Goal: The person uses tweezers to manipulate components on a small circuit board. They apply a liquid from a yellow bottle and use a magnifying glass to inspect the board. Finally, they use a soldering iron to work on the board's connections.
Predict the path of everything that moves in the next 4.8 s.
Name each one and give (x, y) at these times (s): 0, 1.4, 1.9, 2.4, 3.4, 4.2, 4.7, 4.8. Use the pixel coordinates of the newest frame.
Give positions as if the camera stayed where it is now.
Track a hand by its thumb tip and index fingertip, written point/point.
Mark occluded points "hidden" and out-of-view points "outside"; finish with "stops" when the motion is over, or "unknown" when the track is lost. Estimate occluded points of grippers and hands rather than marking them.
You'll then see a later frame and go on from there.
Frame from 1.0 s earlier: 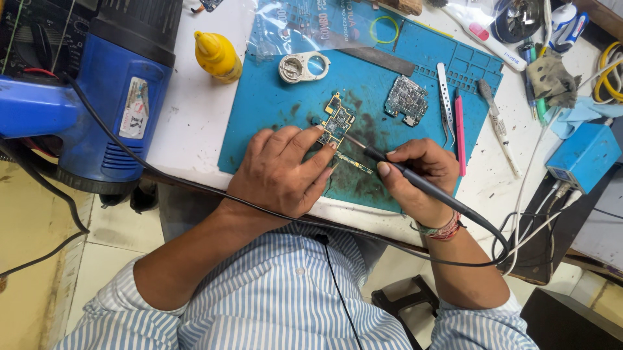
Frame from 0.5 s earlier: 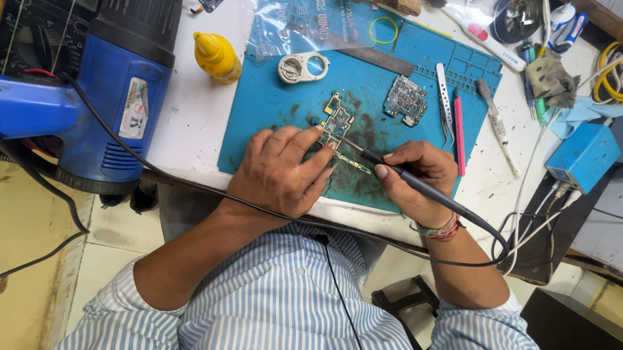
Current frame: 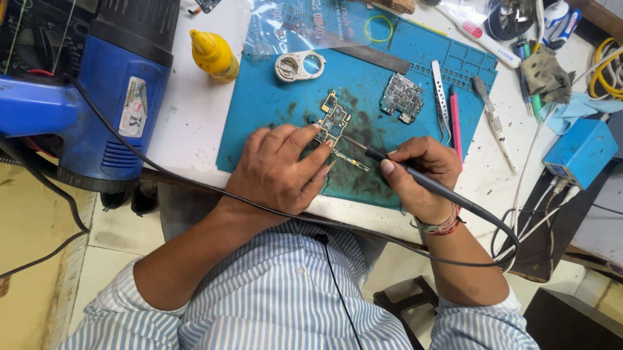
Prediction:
black soldering iron: (414, 175) (446, 197) (440, 196) (451, 192) (445, 144) (467, 160) (450, 171) (448, 171)
curved metal tweezers: (441, 99) (441, 99) (441, 99) (441, 99) (428, 96) (446, 153) (431, 155) (429, 151)
right hand: (391, 162)/(398, 159) (418, 172)/(425, 175) (419, 171)/(427, 176) (436, 159)/(442, 162) (437, 119)/(452, 112) (438, 155)/(450, 146) (431, 157)/(444, 151) (432, 156)/(443, 147)

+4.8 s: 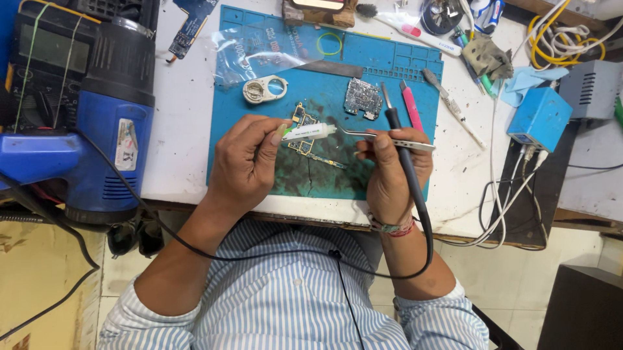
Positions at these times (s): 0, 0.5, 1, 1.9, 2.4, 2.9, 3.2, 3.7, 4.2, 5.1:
black soldering iron: (402, 151) (394, 147) (389, 161) (354, 171) (358, 174) (389, 149) (379, 158) (366, 165) stops
curved metal tweezers: (389, 140) (382, 138) (373, 152) (343, 175) (337, 172) (279, 131) (273, 135) stops
white flux syringe: (305, 131) (301, 130) (249, 99) (237, 107) stops
left hand: (278, 131)/(286, 122) (276, 128)/(284, 121) (240, 111)/(230, 91) (320, 166)/(328, 149) (320, 167)/(328, 150) (292, 137)/(288, 125) (288, 136)/(280, 130) stops
right hand: (384, 140)/(394, 131) (380, 139)/(386, 129) (365, 149)/(376, 145) (327, 164)/(340, 160) (323, 174)/(341, 162) (389, 162)/(389, 135) (361, 152)/(362, 142) (343, 160)/(351, 152) stops

